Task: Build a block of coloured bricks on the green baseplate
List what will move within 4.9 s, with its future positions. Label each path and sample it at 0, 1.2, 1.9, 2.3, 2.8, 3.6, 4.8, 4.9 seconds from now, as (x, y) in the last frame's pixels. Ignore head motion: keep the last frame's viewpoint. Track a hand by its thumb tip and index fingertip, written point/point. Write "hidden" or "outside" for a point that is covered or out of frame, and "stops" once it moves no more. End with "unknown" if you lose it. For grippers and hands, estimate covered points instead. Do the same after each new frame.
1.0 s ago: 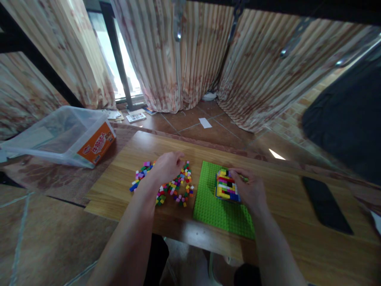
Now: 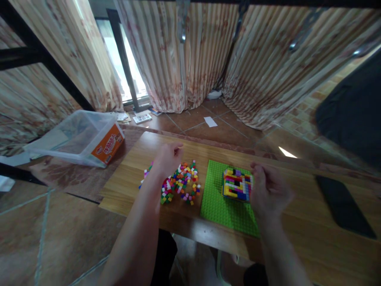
left hand: (181, 151)/(185, 147) (170, 139)/(171, 136) (175, 141)/(177, 138) (174, 142)/(177, 139) (176, 143)/(179, 141) (181, 152)/(185, 150) (193, 173)/(199, 172) (192, 172)/(197, 173)
right hand: (258, 169)/(251, 167) (198, 185)/(194, 188) (234, 174)/(231, 174) (231, 171)/(228, 173) (229, 171)/(230, 168) (228, 171)/(229, 169) (242, 168)/(238, 168) (243, 168)/(239, 168)

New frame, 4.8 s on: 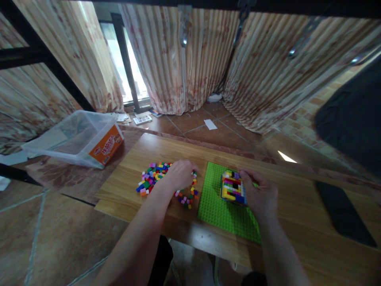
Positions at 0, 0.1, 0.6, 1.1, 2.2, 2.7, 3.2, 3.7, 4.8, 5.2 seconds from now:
small white brick: (195, 174) (195, 174) (196, 171) (226, 173) hidden hidden hidden hidden hidden hidden
left hand: (192, 175)/(198, 175) (191, 175)/(197, 176) (194, 172)/(196, 174) (228, 177)/(226, 177) (223, 188)/(228, 178) (223, 189)/(228, 178) (222, 189)/(228, 180) (223, 190)/(228, 179) (178, 149)/(182, 144) (174, 147)/(178, 143)
right hand: (242, 172)/(237, 172) (243, 172)/(238, 172) (244, 172)/(239, 172) (227, 175)/(223, 172) (229, 175)/(232, 175) (228, 176)/(233, 175) (231, 175)/(232, 175) (231, 174)/(232, 175) (203, 186)/(198, 185) (174, 198)/(175, 191)

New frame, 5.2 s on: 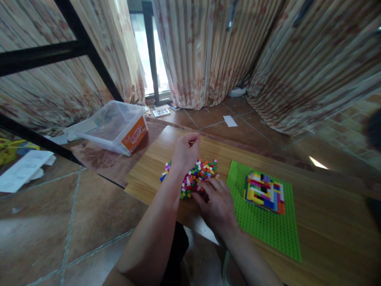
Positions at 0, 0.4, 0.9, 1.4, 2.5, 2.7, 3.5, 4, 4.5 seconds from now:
small white brick: hidden hidden hidden hidden (193, 191) (195, 191) (220, 173) (241, 168) (278, 174)
left hand: (200, 141)/(203, 137) (194, 139)/(198, 134) (191, 138)/(195, 134) (191, 137)/(194, 134) (191, 138)/(195, 133) (192, 137)/(196, 134) (219, 162)/(223, 165) (240, 171)/(243, 172) (220, 172)/(224, 177)
right hand: (195, 191)/(196, 185) (204, 183)/(199, 177) (204, 182)/(199, 178) (192, 188)/(188, 186) (204, 197)/(196, 193) (200, 194)/(196, 191) (221, 176)/(218, 176) (241, 171)/(236, 170) (280, 177)/(274, 175)

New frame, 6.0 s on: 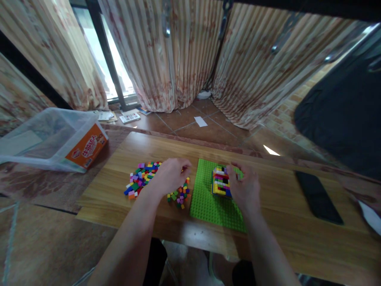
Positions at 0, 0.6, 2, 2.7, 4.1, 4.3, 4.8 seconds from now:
white rectangular brick: hidden hidden hidden hidden (173, 178) (213, 167) (237, 168)
left hand: (188, 170)/(191, 172) (184, 168)/(189, 168) (134, 137)/(136, 135) (134, 138)/(134, 135) (146, 140)/(145, 135) (154, 142)/(153, 137) (175, 146)/(172, 143)
right hand: (230, 167)/(230, 165) (222, 168)/(222, 169) (157, 195)/(155, 188) (164, 192)/(162, 186) (175, 180)/(169, 179) (218, 168)/(212, 166) (243, 170)/(236, 170)

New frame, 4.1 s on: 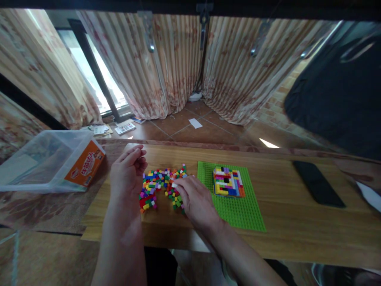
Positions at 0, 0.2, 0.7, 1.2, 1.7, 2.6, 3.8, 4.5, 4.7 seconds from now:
white rectangular brick: (174, 185) (212, 169) (236, 166) (232, 169) (230, 169) hidden hidden hidden hidden
left hand: (144, 151)/(142, 147) (151, 152)/(150, 148) (173, 154)/(169, 150) (174, 154)/(172, 152) (175, 155)/(174, 154) (161, 151)/(162, 148) (134, 151)/(134, 148) (146, 155)/(149, 155) (160, 164)/(159, 174)
right hand: (177, 187)/(171, 187) (218, 170)/(211, 168) (242, 168)/(235, 168) (235, 167)/(229, 170) (234, 169)/(228, 171) (263, 162)/(253, 162) (183, 190)/(183, 186) (162, 189)/(160, 184) (169, 186)/(168, 179)

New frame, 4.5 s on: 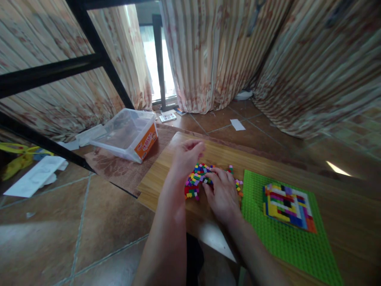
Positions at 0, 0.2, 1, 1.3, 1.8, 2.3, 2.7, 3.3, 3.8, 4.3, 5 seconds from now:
small green brick: hidden hidden (246, 174) (262, 174) (263, 180) (274, 187) (274, 188) (274, 188) (286, 189) hidden hidden
left hand: (204, 144)/(206, 145) (215, 158)/(212, 167) (248, 182)/(250, 183) (261, 179)/(260, 181) (261, 182)/(264, 186) (272, 191)/(275, 194) (273, 192)/(277, 194) (272, 191)/(278, 193) (285, 191)/(291, 193) (275, 186)/(277, 188) (274, 196)/(276, 201)
right hand: (206, 182)/(204, 176) (216, 182)/(215, 175) (250, 178)/(244, 174) (273, 180)/(264, 176) (301, 196)/(287, 191) (293, 192)/(285, 189) (294, 190)/(287, 190) (299, 190)/(294, 189) (293, 195)/(283, 186) (315, 194)/(307, 192) (294, 194)/(287, 190)

